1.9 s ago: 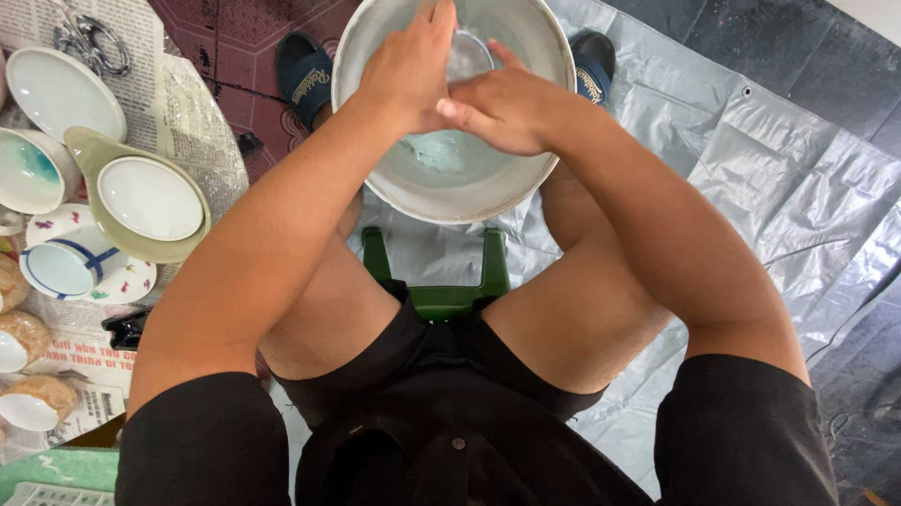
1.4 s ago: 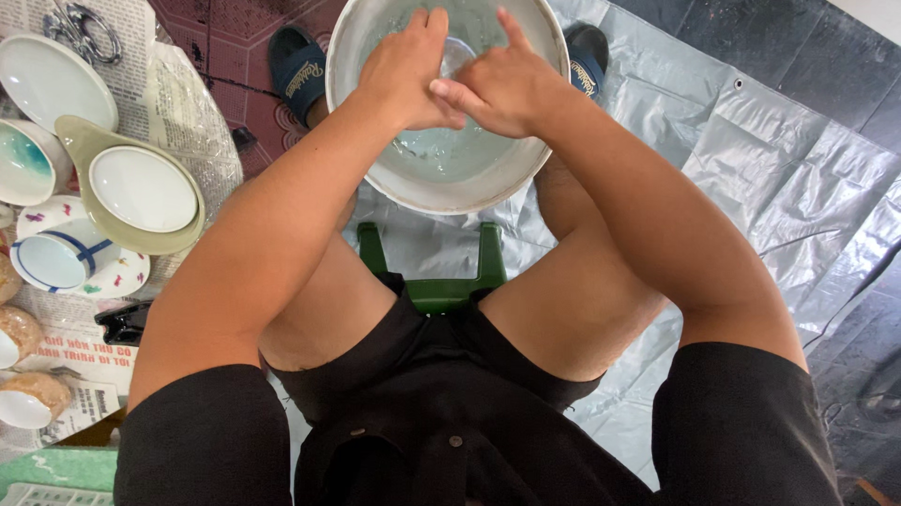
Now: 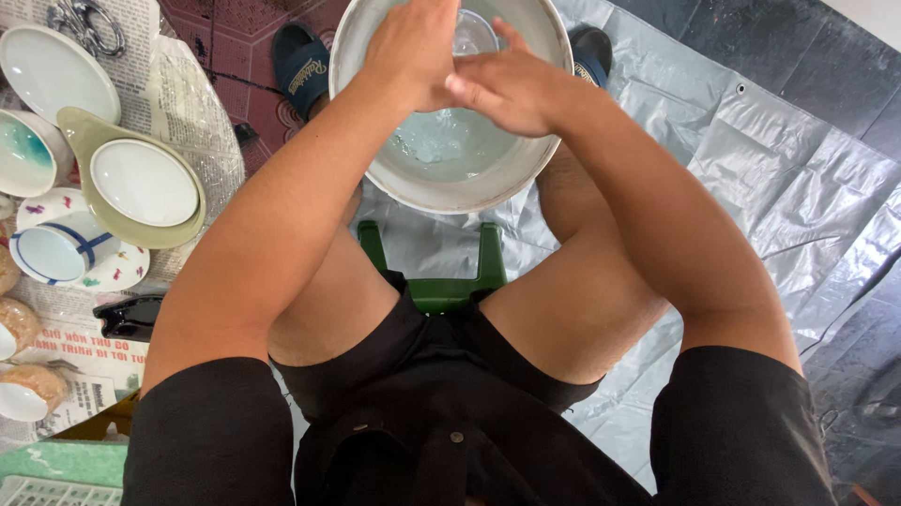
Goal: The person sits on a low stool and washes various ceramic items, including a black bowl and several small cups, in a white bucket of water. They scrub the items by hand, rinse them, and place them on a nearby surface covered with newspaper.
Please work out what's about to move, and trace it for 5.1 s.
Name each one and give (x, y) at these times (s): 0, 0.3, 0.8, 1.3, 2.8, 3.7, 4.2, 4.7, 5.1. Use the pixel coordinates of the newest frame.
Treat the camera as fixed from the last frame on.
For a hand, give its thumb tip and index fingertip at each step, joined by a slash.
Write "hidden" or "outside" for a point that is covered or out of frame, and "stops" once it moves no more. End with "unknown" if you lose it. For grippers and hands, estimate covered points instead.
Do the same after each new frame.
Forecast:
blue and white checkered cup: (469, 39) (466, 23) (420, 55) (426, 87) (445, 34) (443, 37) (458, 36) (415, 67) (397, 79)
left hand: (464, 86)/(453, 2) (461, 84)/(453, 8) (413, 94)/(428, 42) (420, 111)/(438, 75) (450, 85)/(431, 30) (452, 82)/(440, 38) (456, 92)/(447, 16) (417, 104)/(419, 32) (419, 74)/(417, 57)
right hand: (450, 77)/(445, 79) (449, 71)/(443, 55) (471, 20)/(473, 29) (488, 39)/(478, 36) (447, 33)/(456, 71) (436, 28)/(443, 57) (449, 52)/(453, 78) (479, 3)/(460, 23) (476, 8)/(464, 23)

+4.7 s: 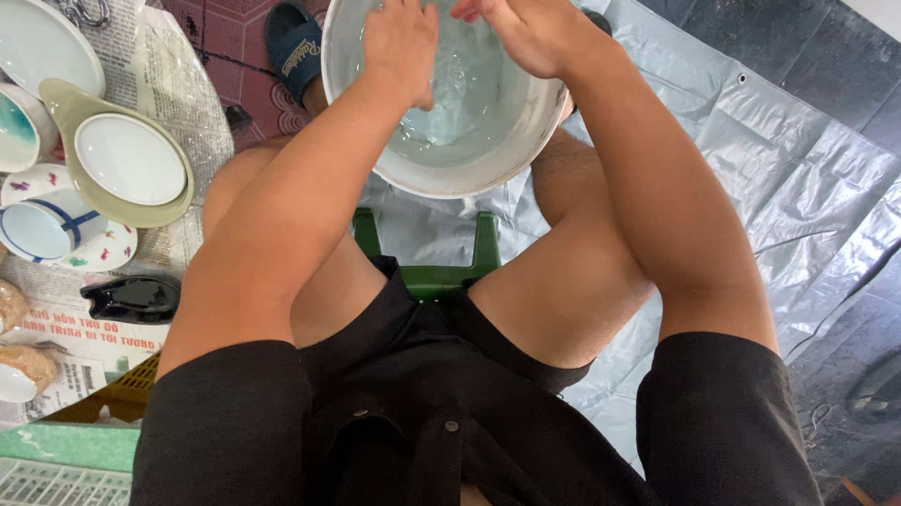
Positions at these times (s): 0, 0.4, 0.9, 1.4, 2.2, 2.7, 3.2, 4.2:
blue and white checkered cup: (415, 59) (396, 71) (462, 58) (440, 54) (451, 26) (447, 96) hidden hidden
left hand: (417, 96)/(420, 24) (418, 67)/(417, 49) (443, 102)/(464, 17) (451, 98)/(433, 0) (451, 82)/(431, 14) (432, 94)/(432, 27) (447, 84)/(439, 45) (446, 90)/(439, 54)
right hand: outside/(462, 14) outside/(465, 15) outside/(484, 26) (444, 39)/(439, 47) (448, 53)/(450, 74) (450, 112)/(444, 86) (435, 99)/(422, 92) (422, 111)/(412, 101)

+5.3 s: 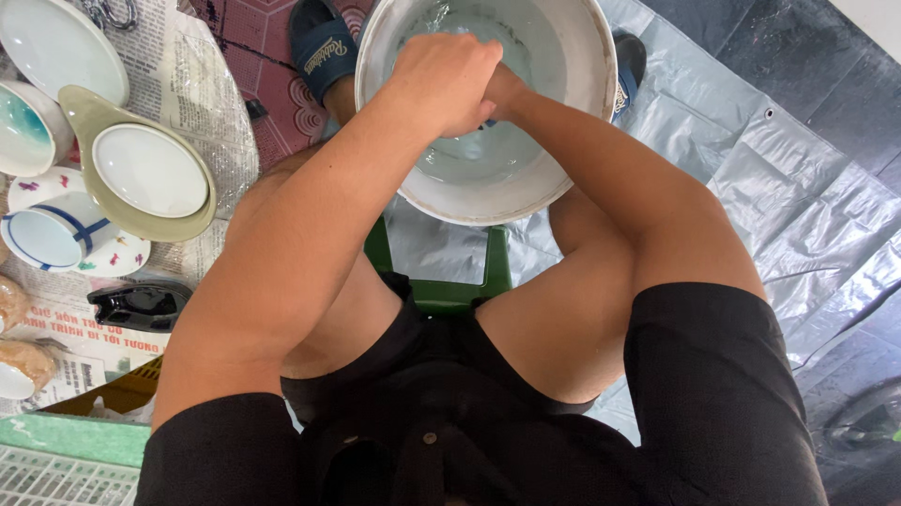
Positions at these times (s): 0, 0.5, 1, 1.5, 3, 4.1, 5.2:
blue and white checkered cup: (481, 118) hidden hidden hidden (469, 102) (477, 83) (477, 88)
left hand: (481, 107)/(477, 68) (481, 108)/(475, 70) (481, 107)/(475, 70) (481, 107)/(477, 70) (461, 74)/(462, 48) (455, 130)/(489, 40) (461, 132)/(473, 40)
right hand: (454, 107)/(444, 94) (450, 120)/(434, 98) (454, 125)/(439, 107) (448, 131)/(429, 109) (452, 84)/(447, 77) (506, 126)/(505, 109) (491, 92)/(501, 90)

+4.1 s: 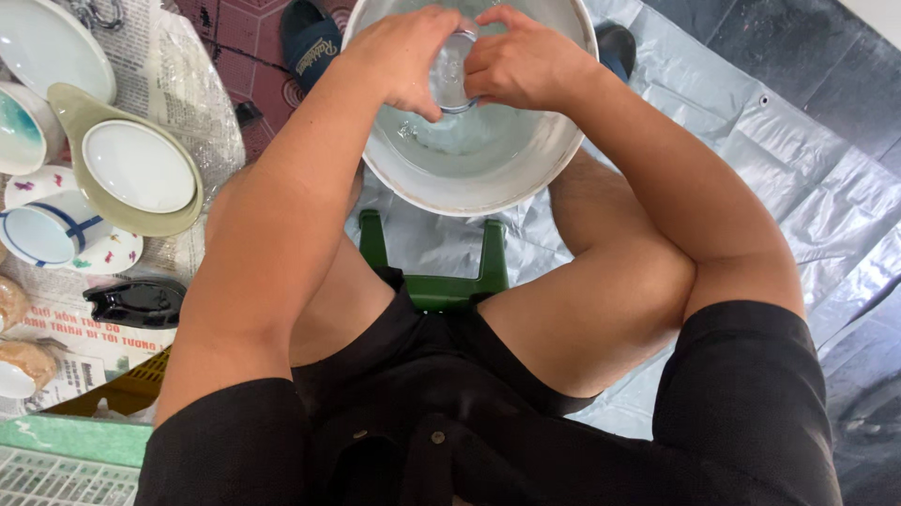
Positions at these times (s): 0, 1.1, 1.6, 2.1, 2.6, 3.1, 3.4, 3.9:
blue and white checkered cup: (450, 70) (452, 77) (443, 95) (440, 100) (363, 101) (243, 102) (65, 362) (90, 398)
left hand: (433, 119)/(459, 28) (440, 121)/(445, 29) (440, 135)/(432, 65) (444, 133)/(408, 103) (442, 125)/(437, 22) (288, 169)/(168, 98) (142, 356)/(3, 358) (146, 371)/(60, 392)
right hand: (482, 111)/(480, 95) (462, 76)/(475, 76) (478, 26)/(486, 29) (490, 76)/(476, 43) (457, 36)/outside (301, 171)/(239, 109) (137, 389)/(69, 367) (177, 461)/(133, 457)

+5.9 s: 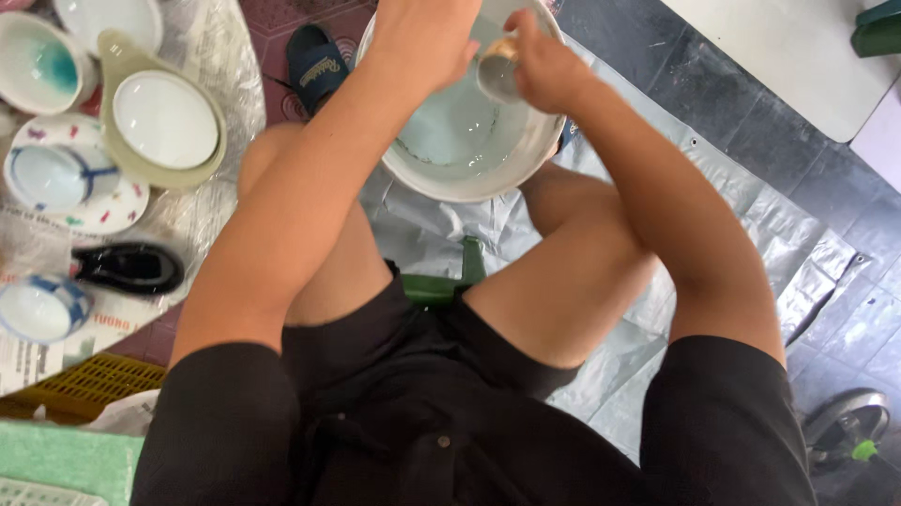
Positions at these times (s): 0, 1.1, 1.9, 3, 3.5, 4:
tan cup with white interior: (503, 70) (476, 86) (466, 85) (453, 83) (446, 88) (433, 134)
right hand: (521, 71)/(517, 30) (501, 96)/(485, 62) (497, 68)/(482, 34) (458, 111)/(459, 85) (492, 49)/(482, 57) (495, 48)/(484, 60)

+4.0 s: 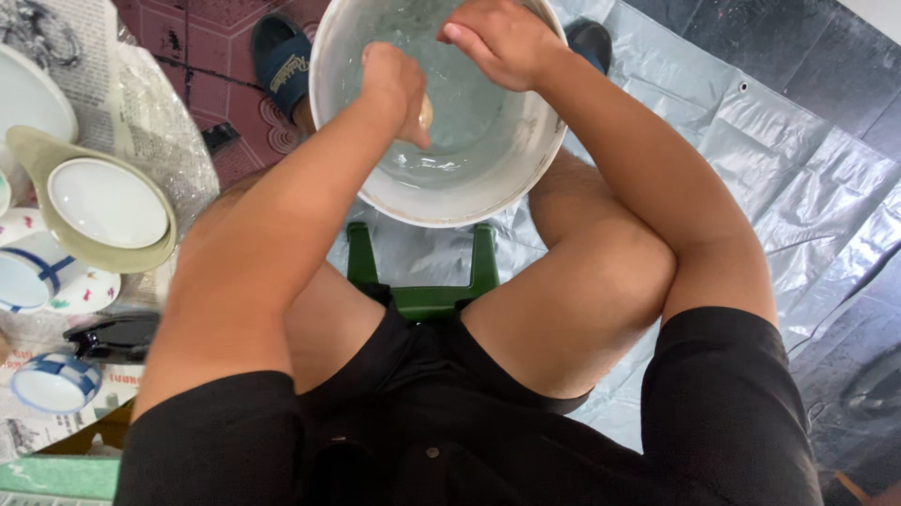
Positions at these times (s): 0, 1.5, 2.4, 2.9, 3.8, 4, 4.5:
tan cup with white interior: (421, 111) (417, 68) (430, 64) (432, 53) (448, 86) (445, 68) (449, 91)
left hand: (418, 147)/(392, 100) (419, 122)/(410, 28) (428, 117)/(421, 16) (432, 111)/(422, 18) (427, 100)/(419, 43) (421, 99)/(419, 46) (412, 98)/(411, 44)
right hand: (453, 27)/(446, 39) (441, 117)/(403, 68) (486, 109)/(445, 95) (471, 101)/(440, 87) (434, 85)/(450, 82) (440, 85)/(450, 68) (443, 81)/(440, 82)

